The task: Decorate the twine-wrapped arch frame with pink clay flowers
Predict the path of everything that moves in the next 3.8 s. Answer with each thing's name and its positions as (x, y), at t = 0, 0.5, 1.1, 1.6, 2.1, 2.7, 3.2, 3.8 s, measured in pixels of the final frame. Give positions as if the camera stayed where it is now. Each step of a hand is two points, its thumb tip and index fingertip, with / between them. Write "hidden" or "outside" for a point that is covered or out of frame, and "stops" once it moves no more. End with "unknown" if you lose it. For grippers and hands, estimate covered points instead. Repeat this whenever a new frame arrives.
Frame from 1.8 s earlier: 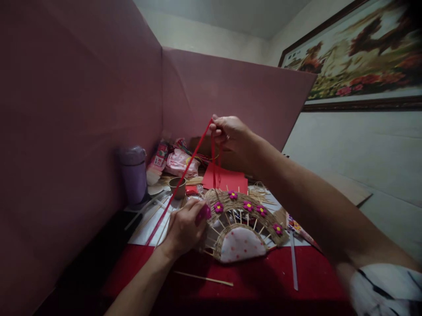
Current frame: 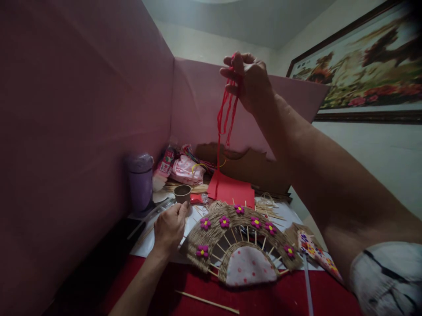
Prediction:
red yarn strand: (228, 105) (230, 92) (225, 142) (196, 171) (203, 175) stops
pink clay packet: hidden hidden (167, 223) (167, 223) (167, 223) (167, 223) (167, 223) (186, 208)
left hand: (185, 204)/(186, 217) (223, 164)/(211, 157) (198, 143)/(198, 145) (186, 161)/(187, 156) (194, 177)/(198, 170) (204, 206)/(206, 206) (170, 205)/(173, 207) (189, 212)/(184, 207)
right hand: (235, 54)/(233, 59) (243, 23)/(239, 30) (230, 107)/(232, 110) (197, 162)/(200, 159) (206, 165)/(208, 164) (225, 202)/(223, 205) (226, 212)/(221, 212) (222, 220)/(216, 218)

